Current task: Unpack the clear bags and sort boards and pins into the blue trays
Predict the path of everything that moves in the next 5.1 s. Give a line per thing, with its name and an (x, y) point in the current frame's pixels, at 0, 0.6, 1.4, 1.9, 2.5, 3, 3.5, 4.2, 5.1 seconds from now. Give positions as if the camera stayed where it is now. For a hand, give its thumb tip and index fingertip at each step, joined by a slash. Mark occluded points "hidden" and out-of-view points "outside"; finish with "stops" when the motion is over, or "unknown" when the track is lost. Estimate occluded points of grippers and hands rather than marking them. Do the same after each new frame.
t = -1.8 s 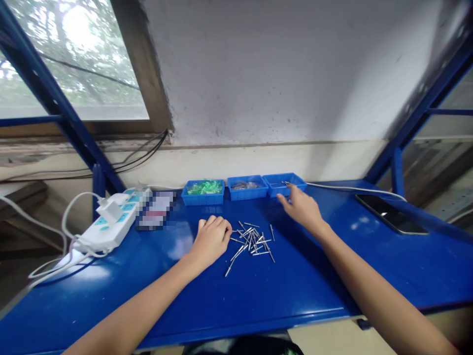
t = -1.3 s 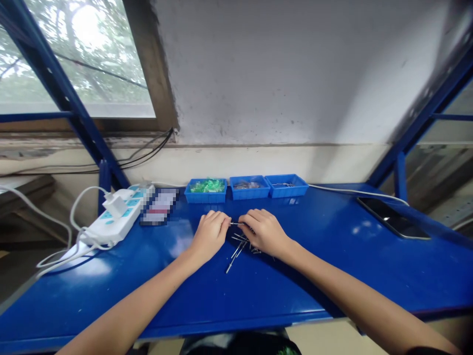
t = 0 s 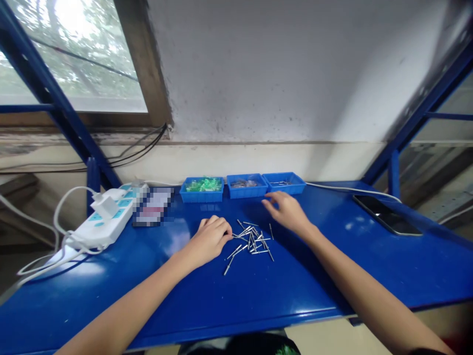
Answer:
thin metal pin: (234, 236) (235, 225) hidden hidden hidden hidden hidden hidden hidden
thin metal pin: hidden hidden hidden hidden hidden (248, 228) (244, 221) (243, 217) hidden
left hand: (232, 235)/(230, 239) (227, 223)/(231, 223) (233, 235)/(236, 235) (226, 217)/(228, 221) (232, 218)/(232, 228) (245, 230)/(244, 233) (240, 219)/(239, 232) (238, 218)/(240, 222) (223, 232)/(223, 236)
right hand: (266, 202)/(267, 198) (242, 227)/(241, 225) (282, 183)/(286, 178) (239, 228)/(240, 226) (245, 220)/(245, 219) (270, 200)/(270, 195) (248, 223)/(246, 224) (250, 218)/(249, 217) (254, 213)/(252, 208)

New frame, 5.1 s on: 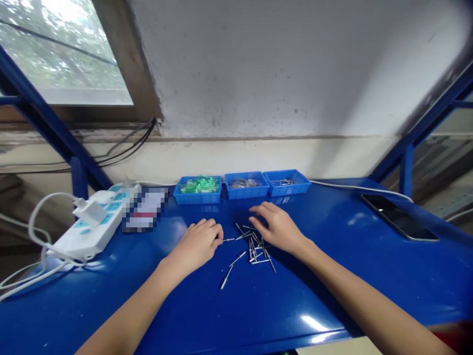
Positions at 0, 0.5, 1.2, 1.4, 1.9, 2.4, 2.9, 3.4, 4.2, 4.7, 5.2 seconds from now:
pile of metal pins: (256, 247) (256, 247) (256, 247) (256, 247) (256, 247) (256, 247) (256, 247) (256, 247) (256, 247) (278, 247) (235, 257)
thin metal pin: (229, 240) (236, 229) (261, 199) hidden hidden hidden hidden hidden hidden hidden hidden
thin metal pin: (238, 258) (238, 258) (240, 253) (240, 251) (239, 233) (238, 228) (244, 216) hidden hidden hidden hidden
thin metal pin: (226, 277) (226, 277) (226, 277) (226, 277) (226, 277) (226, 277) (226, 277) (228, 254) (238, 230) hidden hidden
left hand: (218, 238)/(219, 243) (224, 226)/(231, 231) (243, 249)/(238, 245) (239, 250)/(237, 253) (234, 232)/(236, 235) (234, 229)/(235, 226) (238, 242)/(235, 244) (225, 249)/(224, 257) (231, 227)/(233, 236) (294, 252)/(285, 224) (237, 237)/(247, 228)
right hand: (253, 218)/(250, 212) (245, 230)/(242, 230) (272, 201)/(269, 200) (293, 183)/(298, 175) (244, 233)/(241, 228) (245, 231)/(244, 230) (257, 215)/(255, 214) (261, 211)/(259, 204) (245, 231)/(246, 230) (279, 194)/(284, 184) (245, 232)/(241, 224)

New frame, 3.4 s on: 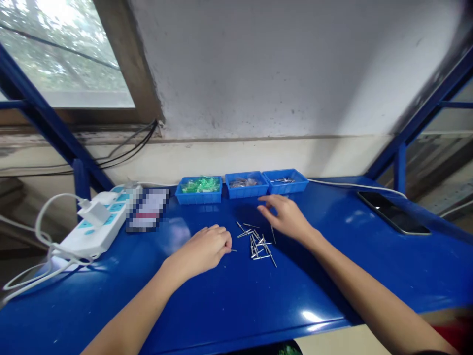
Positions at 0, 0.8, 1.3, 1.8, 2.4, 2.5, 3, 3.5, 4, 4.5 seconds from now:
pile of metal pins: (258, 244) (258, 244) (281, 241) (242, 249) (234, 244) stops
thin metal pin: (231, 250) (241, 226) hidden hidden hidden hidden hidden hidden hidden hidden
left hand: (228, 245)/(228, 253) (234, 224)/(236, 233) (295, 247)/(285, 221) (240, 234)/(249, 225) (234, 232)/(234, 229) (235, 233)/(236, 230) (237, 225)/(238, 229) (239, 226)/(241, 232) (236, 221)/(238, 225) (235, 223)/(237, 230)
right hand: (263, 209)/(260, 202) (248, 227)/(248, 226) (279, 192)/(284, 183) (248, 229)/(244, 222) (247, 240)/(245, 235) (248, 239)/(248, 238) (248, 227)/(248, 227) (250, 225)/(253, 232) (253, 222)/(250, 223) (275, 199)/(271, 200)

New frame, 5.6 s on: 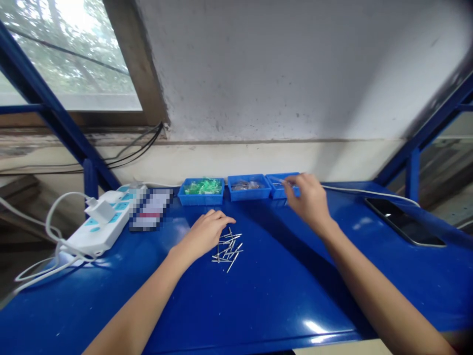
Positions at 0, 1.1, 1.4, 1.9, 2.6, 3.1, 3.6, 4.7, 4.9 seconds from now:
thin metal pin: hidden (240, 225) (293, 173) hidden hidden hidden hidden hidden hidden
thin metal pin: hidden hidden (228, 233) (239, 229) (292, 173) hidden hidden hidden hidden
thin metal pin: hidden hidden hidden hidden (227, 226) (224, 227) (236, 228) stops
left hand: (226, 226)/(237, 225) (232, 226)/(237, 227) (226, 229)/(229, 231) (234, 226)/(238, 229) (219, 228)/(219, 226) (223, 225)/(223, 227) (229, 229)/(230, 230) (232, 225)/(236, 224) (235, 225)/(236, 224)
right hand: (284, 190)/(285, 187) (249, 228)/(247, 228) (293, 185)/(296, 181) (244, 232)/(243, 232) (292, 187)/(303, 175) (244, 233)/(241, 217) (242, 236)/(239, 226) (243, 231)/(246, 224) (243, 232)/(243, 232)

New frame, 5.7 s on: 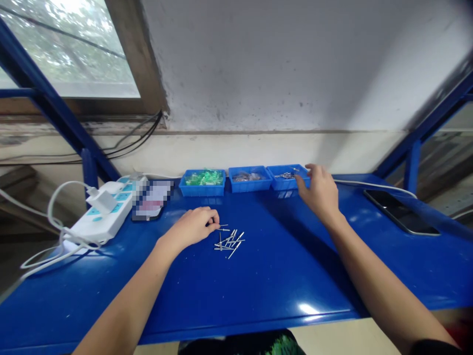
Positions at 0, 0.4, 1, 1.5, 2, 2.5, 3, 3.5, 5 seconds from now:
thin metal pin: (222, 225) (221, 218) (238, 216) hidden hidden hidden hidden hidden hidden
thin metal pin: (225, 230) (225, 230) (229, 225) (232, 222) (242, 220) (297, 177) hidden hidden hidden
left hand: (218, 224)/(218, 226) (216, 216)/(217, 221) (227, 213)/(232, 208) (229, 220)/(230, 222) (236, 219)/(243, 210) (224, 234)/(222, 238) (238, 220)/(235, 215) (237, 220)/(238, 227) (227, 215)/(233, 218)
right hand: (297, 177)/(301, 172) (245, 222)/(243, 213) (252, 215)/(251, 217) (283, 189)/(284, 183) (247, 221)/(246, 221) (296, 179)/(299, 177) (245, 227)/(241, 224) (249, 219)/(248, 218) (245, 226)/(242, 221)

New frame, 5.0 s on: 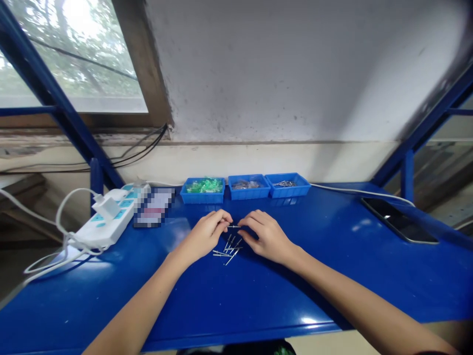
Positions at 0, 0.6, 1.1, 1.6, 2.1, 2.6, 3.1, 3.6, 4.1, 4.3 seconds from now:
thin metal pin: (234, 227) (234, 228) (287, 170) hidden hidden hidden hidden hidden hidden hidden
thin metal pin: hidden hidden hidden (226, 240) (234, 230) (236, 226) (234, 224) hidden hidden hidden
thin metal pin: hidden hidden hidden hidden hidden hidden hidden (236, 242) (235, 225) (236, 226)
left hand: (226, 221)/(231, 224) (229, 219)/(232, 219) (222, 234)/(230, 238) (222, 238)/(227, 241) (227, 226)/(228, 232) (229, 223)/(230, 227) (227, 216)/(227, 228) (230, 237)/(232, 238) (229, 225)/(233, 220) (229, 225)/(235, 219)
right hand: (242, 232)/(240, 227) (243, 234)/(240, 229) (293, 183)/(297, 176) (252, 219)/(252, 209) (240, 234)/(239, 232) (244, 226)/(244, 228) (241, 228)/(243, 229) (277, 195)/(283, 181) (242, 229)/(240, 226) (242, 227)/(242, 228)

